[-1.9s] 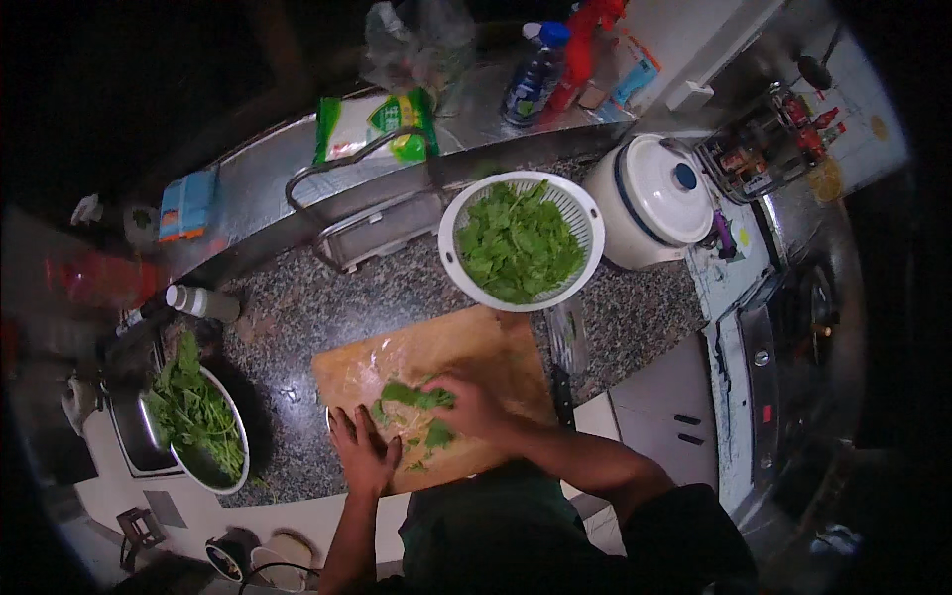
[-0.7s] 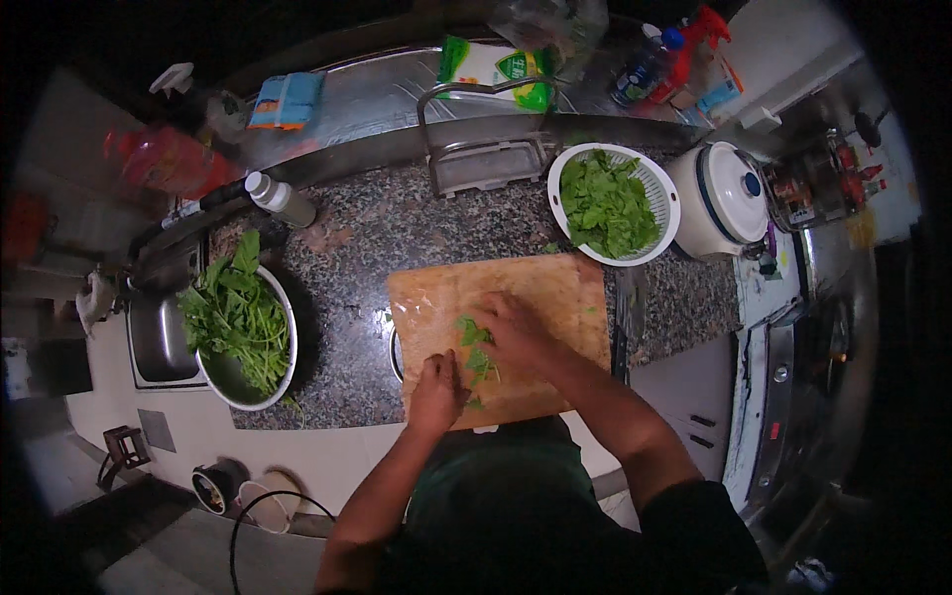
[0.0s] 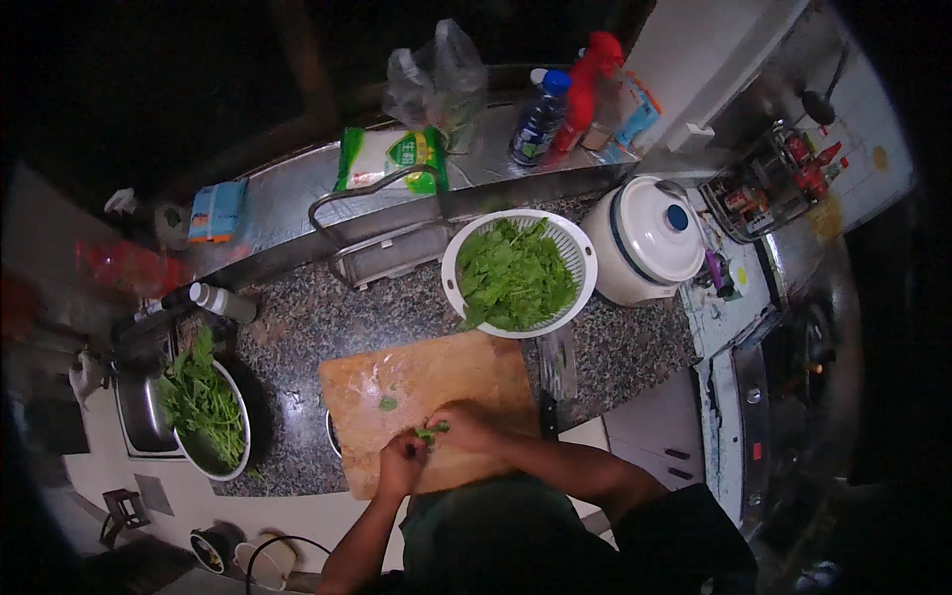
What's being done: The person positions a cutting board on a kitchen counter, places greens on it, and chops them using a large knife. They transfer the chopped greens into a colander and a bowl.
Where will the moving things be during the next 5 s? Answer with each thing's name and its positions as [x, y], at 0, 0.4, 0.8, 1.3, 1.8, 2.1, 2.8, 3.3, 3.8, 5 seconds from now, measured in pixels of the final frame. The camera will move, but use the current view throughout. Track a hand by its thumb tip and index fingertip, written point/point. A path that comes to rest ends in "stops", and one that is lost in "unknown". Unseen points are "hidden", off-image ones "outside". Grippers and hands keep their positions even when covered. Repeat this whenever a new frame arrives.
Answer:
bunch of leafy greens: [201, 402] [201, 402] [201, 402] [219, 389] [216, 392] [192, 404] [140, 425] [199, 379] [181, 351] [360, 356]
handful of chopped greens: [431, 431] [513, 272] hidden hidden hidden hidden hidden hidden hidden hidden
left hand: [423, 447]/[422, 443] [507, 302]/[494, 272] [263, 423]/[256, 418] [258, 395]/[225, 422] [238, 415]/[228, 407] [210, 431]/[212, 415] [163, 472]/[162, 446] [226, 428]/[206, 407] [159, 444]/[161, 420] outside
right hand: [439, 433]/[432, 425] [525, 267]/[525, 243] [528, 303]/[526, 294] [298, 438]/[297, 427] [266, 432]/[268, 422] [222, 431]/[232, 392] [233, 401]/[235, 393] [191, 432]/[202, 417] [178, 396]/[185, 383] [383, 406]/[376, 367]

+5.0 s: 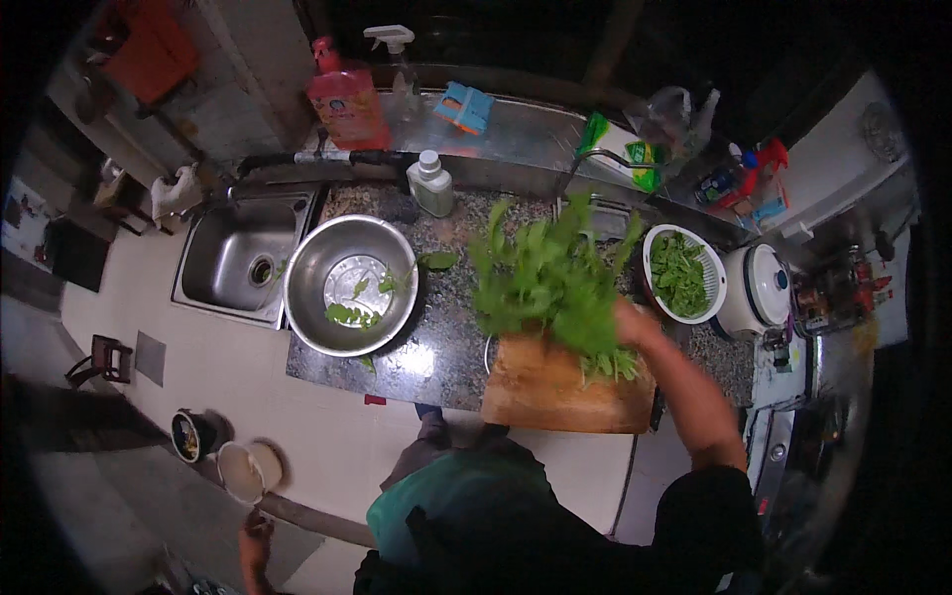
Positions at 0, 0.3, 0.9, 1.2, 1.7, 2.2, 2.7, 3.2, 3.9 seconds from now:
bunch of leafy greens: [558, 286] [542, 332] [554, 335] stops
single long-stemmed leaf: [281, 269] [281, 269] [281, 269] [281, 269] [279, 262] [370, 265] hidden hidden hidden
small leafy sprig: [353, 315] [353, 315] [353, 315] [353, 315] [353, 315] [353, 315] [353, 315] [367, 320] [401, 280]
left hand: [269, 523]/[258, 510] [270, 577]/[255, 571] [294, 513]/[293, 510] [302, 534]/[300, 530] [275, 494]/[277, 490] [262, 439]/[266, 431] [314, 374]/[314, 366] [360, 321]/[365, 320] [416, 287]/[391, 284]
right hand: [578, 330]/[578, 298] [582, 371]/[586, 331] [402, 289]/[412, 274] [273, 273]/[276, 271] [256, 282]/[258, 283] [440, 279]/[444, 277] [466, 406]/[469, 392] [397, 396]/[397, 388] [418, 283]/[417, 278]

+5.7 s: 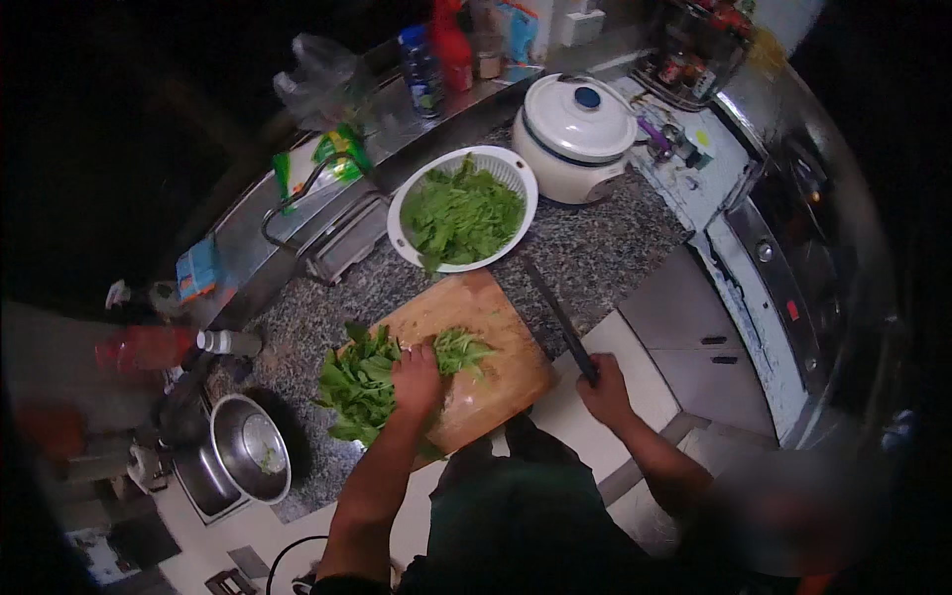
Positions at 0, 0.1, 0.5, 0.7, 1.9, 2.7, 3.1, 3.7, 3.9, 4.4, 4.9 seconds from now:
large black-handled knife: [562, 320] [555, 328] [474, 343] [470, 329] [447, 363] [431, 377] [428, 351] [507, 336] [504, 343] [506, 342] [498, 328]
left hand: [446, 381]/[424, 342] [448, 376]/[424, 340] [454, 375]/[425, 349] [456, 375]/[426, 350] [450, 387]/[412, 338] [444, 395]/[407, 349] [442, 390]/[411, 351] [475, 320]/[478, 311] [476, 322]/[474, 319] [460, 328]/[456, 324] [460, 333]/[457, 313]
right hand: [577, 375]/[587, 357] [571, 388]/[579, 371] [506, 397]/[510, 392] [501, 379]/[502, 373] [491, 409]/[500, 411] [478, 415]/[485, 418] [468, 393]/[479, 402] [534, 389]/[531, 408] [527, 391]/[530, 405] [532, 392]/[534, 394] [528, 375]/[532, 362]

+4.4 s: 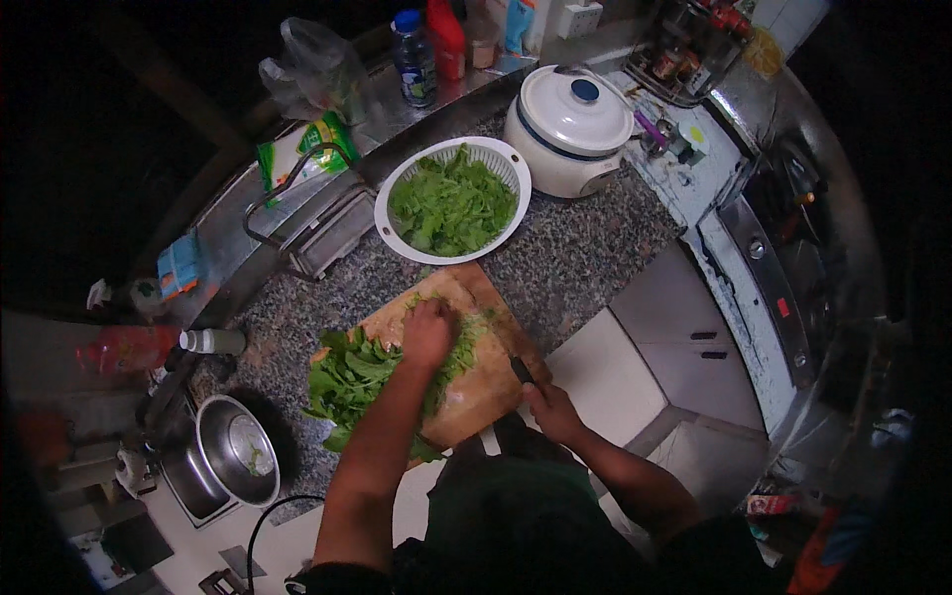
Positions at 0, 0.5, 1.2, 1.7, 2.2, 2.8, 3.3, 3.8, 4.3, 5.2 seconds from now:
large black-handled knife: [503, 339] [495, 323] [431, 381] [432, 350] [417, 370] [415, 394] [414, 365] [409, 392] [402, 374] [393, 383]
left hand: [452, 323]/[448, 319] [453, 329]/[449, 308] [413, 413]/[386, 364] [401, 400]/[385, 362] [414, 402]/[396, 376] [414, 415]/[376, 367] [416, 401]/[383, 361] [417, 418]/[372, 367] [406, 410]/[379, 382] [392, 407]/[377, 389]
right hand: [528, 389]/[528, 391] [523, 371]/[526, 358] [466, 425]/[479, 426] [465, 398]/[469, 406] [452, 415]/[461, 415] [447, 434]/[463, 438] [451, 413]/[460, 425] [445, 432]/[453, 432] [436, 411]/[448, 414] [428, 412]/[438, 411]

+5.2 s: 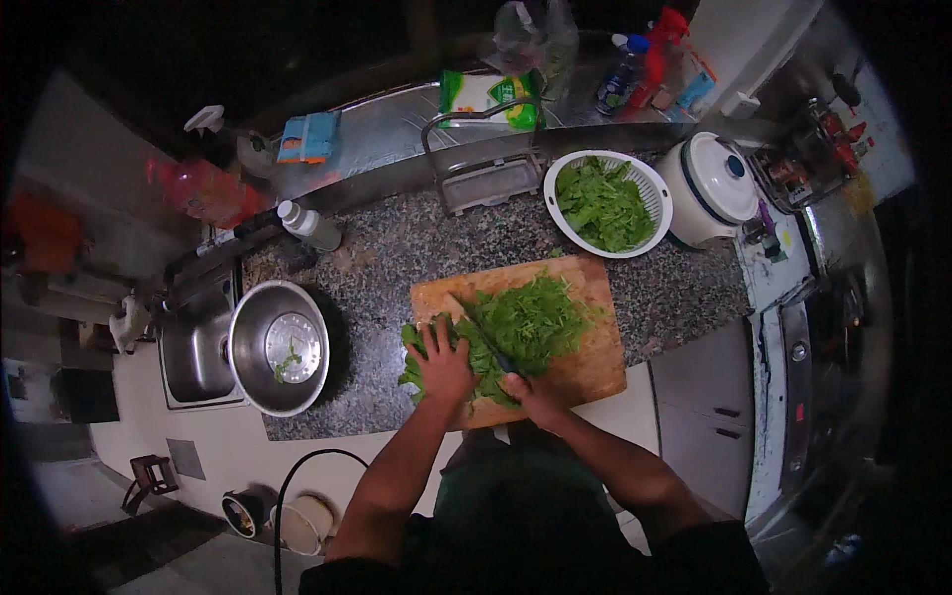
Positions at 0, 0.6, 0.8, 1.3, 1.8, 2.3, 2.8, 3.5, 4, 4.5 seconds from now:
bunch of leafy greens: [494, 333] [502, 331] [501, 335] [505, 332] [505, 330] [503, 329] [502, 332] [506, 330] [505, 329] [513, 326]
large black-handled knife: [486, 338] [495, 368] [481, 347] [506, 352] [505, 355] [493, 369] [490, 351] [472, 355] [487, 358] [487, 374]
left hand: [468, 361]/[463, 338] [481, 375]/[461, 343] [476, 374]/[458, 344] [491, 376]/[454, 339] [474, 370]/[458, 341] [480, 376]/[461, 351] [472, 381]/[455, 353] [464, 374]/[457, 360] [475, 368]/[450, 337] [461, 363]/[446, 339]
right hand: [514, 376]/[513, 381] [523, 404]/[528, 411] [510, 388]/[515, 392] [538, 398]/[540, 407] [538, 401]/[545, 411] [523, 409]/[532, 422] [519, 396]/[522, 407] [499, 399]/[507, 403] [518, 405]/[523, 415] [509, 414]/[514, 419]

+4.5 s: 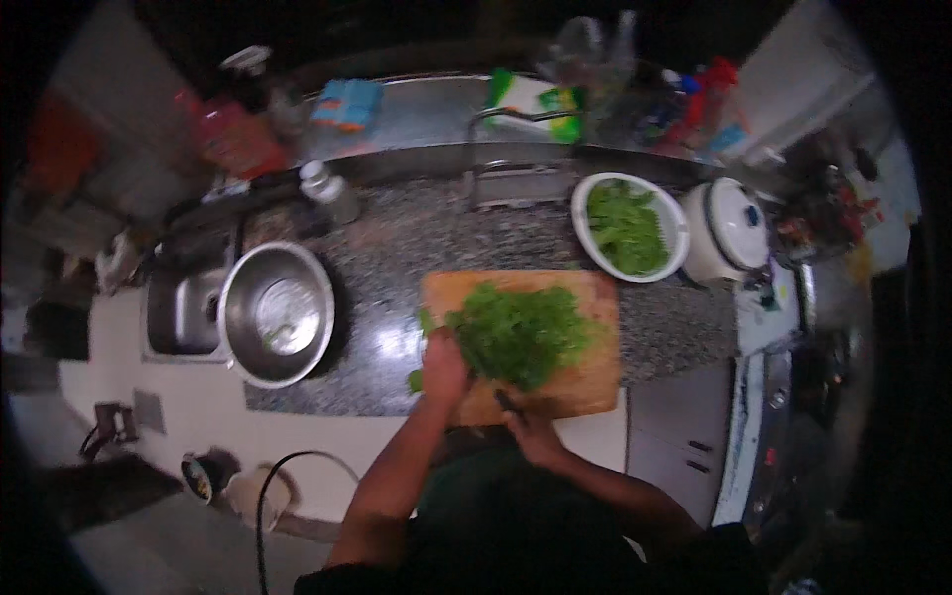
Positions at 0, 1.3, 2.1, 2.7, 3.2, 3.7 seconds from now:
large black-handled knife: [485, 375] [474, 349] [473, 349] [460, 354] [469, 380] [469, 361]
left hand: [459, 361]/[447, 334] [467, 370]/[466, 347] [462, 378]/[456, 356] [443, 374]/[443, 363] [446, 380]/[436, 357] [444, 385]/[451, 369]
right hand: [503, 418]/[505, 423] [498, 397]/[504, 391] [491, 391]/[495, 402] [482, 402]/[488, 409] [491, 419]/[499, 426] [489, 400]/[492, 399]

